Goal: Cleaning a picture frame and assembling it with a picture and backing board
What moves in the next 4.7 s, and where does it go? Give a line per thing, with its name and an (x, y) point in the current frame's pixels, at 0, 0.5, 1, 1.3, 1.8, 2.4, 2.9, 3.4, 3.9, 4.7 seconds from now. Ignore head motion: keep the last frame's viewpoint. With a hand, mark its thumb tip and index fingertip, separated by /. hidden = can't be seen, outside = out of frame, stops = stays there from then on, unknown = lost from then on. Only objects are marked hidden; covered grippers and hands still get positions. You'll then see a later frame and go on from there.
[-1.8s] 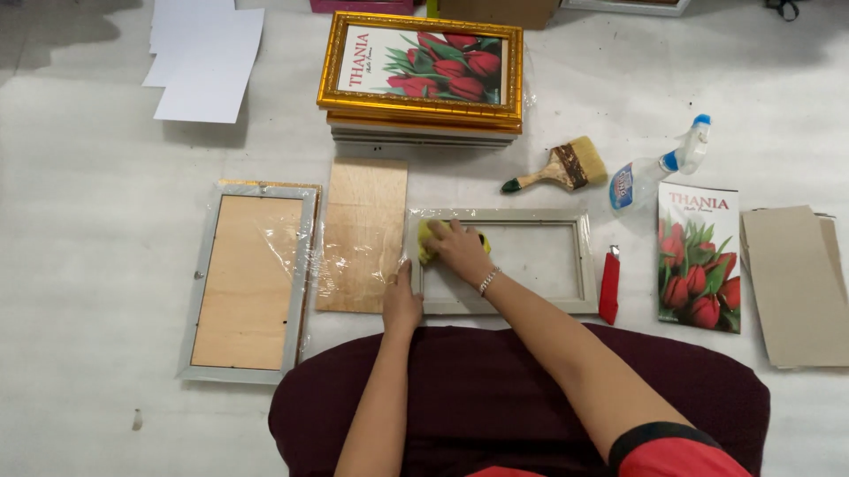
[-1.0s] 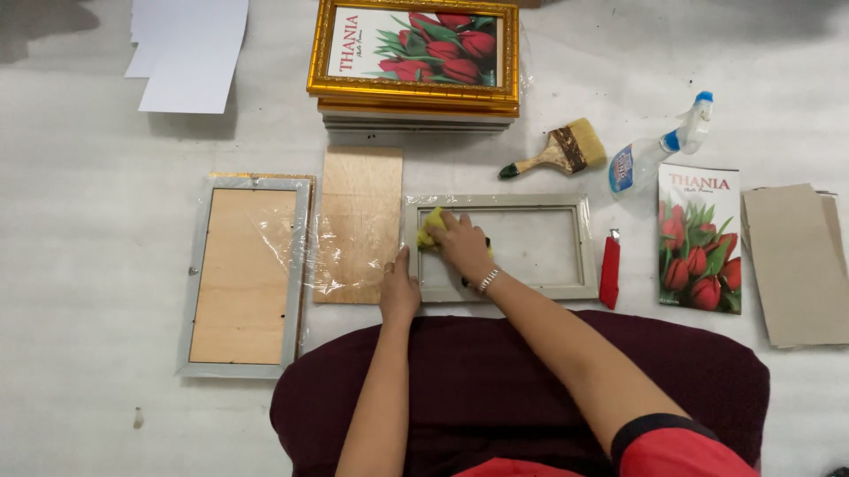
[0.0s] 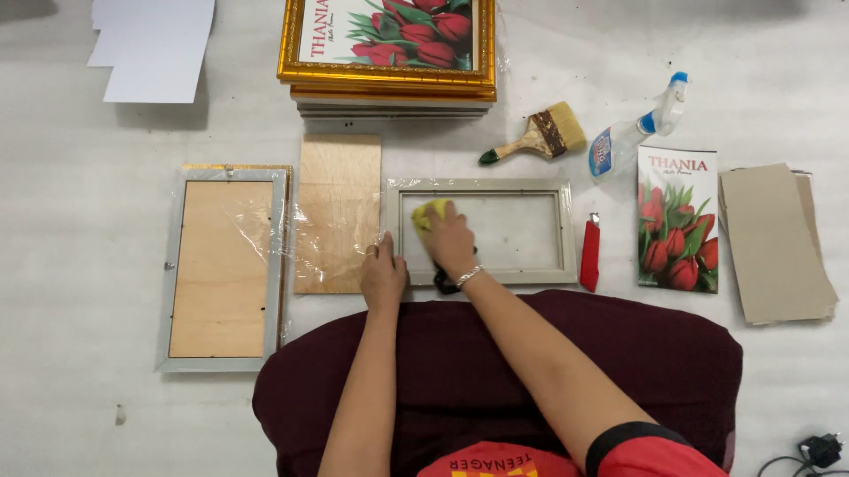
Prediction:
yellow cleaning cloth with black trim: (435, 225) (539, 241) (443, 244) (439, 243) (560, 254) (499, 250) (456, 245) (435, 224) (419, 196) (432, 204)
right hand: (426, 232)/(429, 210) (539, 236)/(528, 233) (435, 241)/(432, 242) (433, 241)/(429, 244) (549, 248)/(548, 249) (494, 261)/(488, 252) (452, 256)/(448, 248) (429, 238)/(428, 229) (411, 204)/(412, 203) (427, 215)/(424, 209)

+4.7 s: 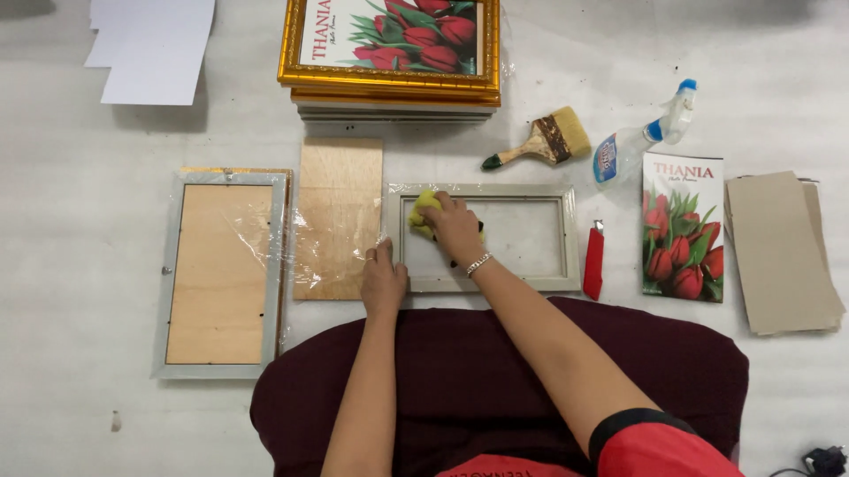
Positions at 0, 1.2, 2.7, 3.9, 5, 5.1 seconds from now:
yellow cleaning cloth with black trim: (432, 213) (556, 244) (625, 220) stops
wide wooden paintbrush: (545, 140) (545, 140) (545, 140) (572, 112) (487, 182) (456, 246)
left hand: (399, 268)/(388, 245) (399, 266)/(389, 243) (399, 270)/(389, 246) (382, 255)/(376, 244) stops
right hand: (427, 222)/(424, 216) (540, 247)/(537, 243) (603, 232)/(613, 211) (563, 119)/(567, 107) (484, 192)/(484, 182) (457, 217)/(457, 211)

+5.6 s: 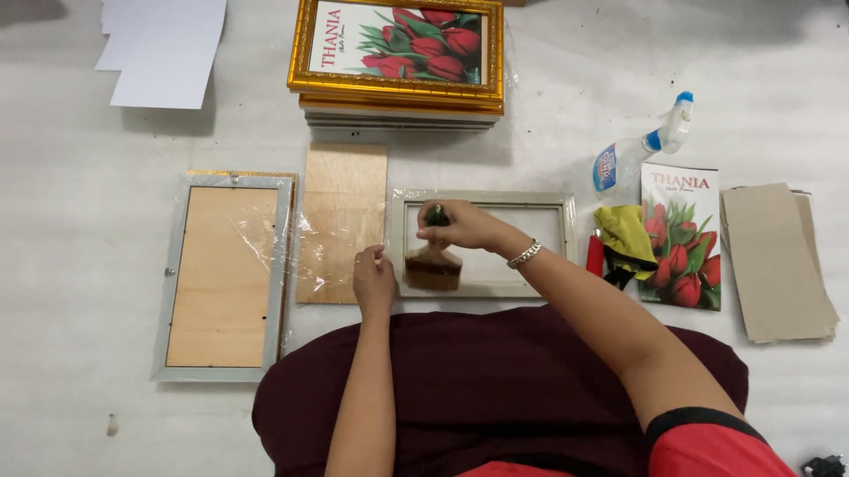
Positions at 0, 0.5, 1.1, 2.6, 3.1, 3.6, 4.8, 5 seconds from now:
wide wooden paintbrush: (434, 257) (420, 217) (509, 223) (576, 270) (590, 130) (548, 146) stops
red tulip picture sheet: (681, 237) (681, 237) (681, 237) (681, 237) (681, 237) (681, 237) (710, 224) (734, 229)
right hand: (418, 232)/(420, 221) (422, 234)/(425, 226) (524, 205)/(535, 199) (573, 231)/(584, 217) (554, 139)/(557, 134) (552, 182)/(556, 174) (748, 256)/(748, 254) (781, 267)/(781, 260)

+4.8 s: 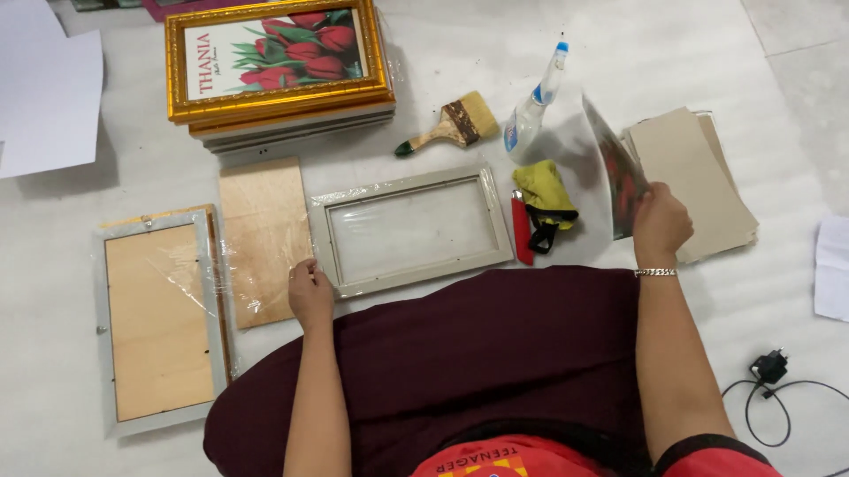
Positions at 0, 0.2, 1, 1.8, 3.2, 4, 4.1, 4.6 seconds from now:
red tulip picture sheet: (616, 170) (629, 171) (409, 232) (403, 234) stops
clear plastic sheet: (223, 272) (223, 272) (223, 272) (223, 272) (409, 237) stops
left hand: (317, 273)/(315, 264) (316, 273)/(313, 261) (329, 271)/(323, 255) (350, 277)/(346, 251) (403, 257)/(410, 249) (377, 262)/(371, 233) (389, 266)/(376, 233) (393, 263)/(378, 231)
right hand: (655, 192)/(654, 191) (676, 199)/(676, 192) (449, 195)/(440, 178) (443, 244)/(445, 210) (465, 208)/(460, 200) (477, 210)/(479, 209) (476, 212)/(483, 211) (453, 223)/(456, 200)

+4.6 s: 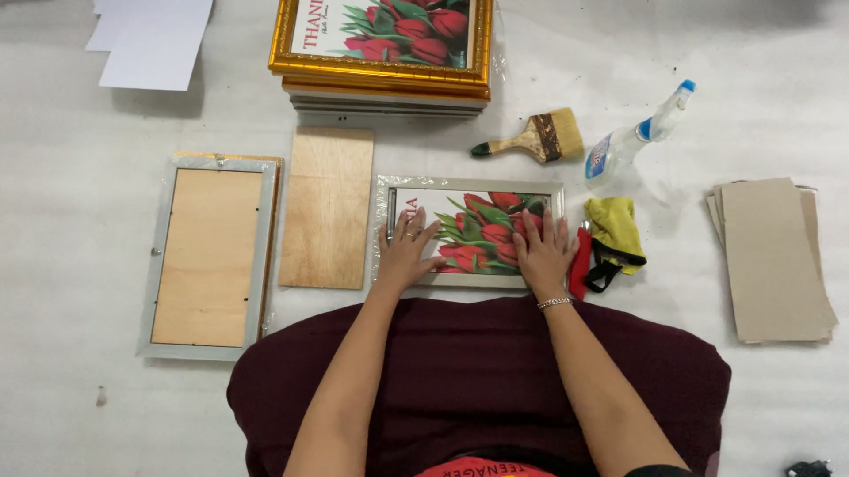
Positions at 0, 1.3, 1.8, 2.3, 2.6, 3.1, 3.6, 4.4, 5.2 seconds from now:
plywood backing board: (328, 207) (313, 196) (399, 242) (430, 236) (416, 230) (425, 224) (427, 226) (444, 228) (459, 227)
left hand: (445, 258)/(437, 223) (281, 232)/(280, 236) (340, 225)/(343, 224) (354, 238)/(340, 229) (344, 230)/(333, 223) (351, 219)/(340, 217) (354, 222)/(344, 222) (377, 228)/(358, 219) (411, 239)/(376, 217)
right hand: (514, 233)/(523, 211) (356, 258)/(365, 229) (506, 213)/(505, 203) (516, 245)/(514, 240) (531, 241)/(538, 225) (513, 248)/(528, 218) (504, 255)/(512, 227) (520, 252)/(516, 224) (511, 255)/(518, 220)

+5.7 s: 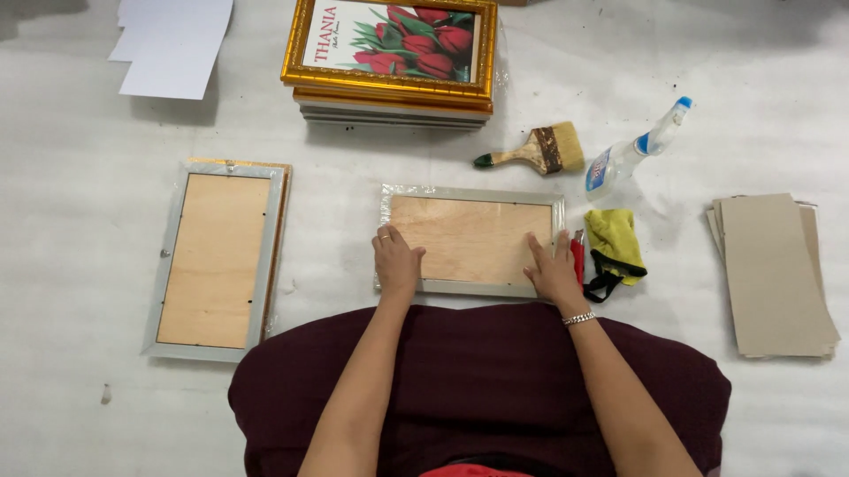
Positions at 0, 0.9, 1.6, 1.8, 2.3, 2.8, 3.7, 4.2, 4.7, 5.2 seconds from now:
left hand: (425, 251)/(392, 228) (395, 249)/(379, 220) (408, 233)/(378, 217) (406, 230)/(379, 219) (397, 202)/(374, 207) (404, 212)/(381, 213) (400, 263)/(370, 265) (430, 289)/(419, 252) (427, 289)/(428, 255) (482, 227)/(480, 219)
right hand: (523, 269)/(529, 235) (523, 267)/(531, 233) (524, 267)/(531, 233) (524, 268)/(531, 234) (524, 269)/(532, 234) (526, 268)/(535, 233) (540, 271)/(564, 253) (533, 280)/(531, 259) (530, 281)/(530, 259) (426, 306)/(427, 300)

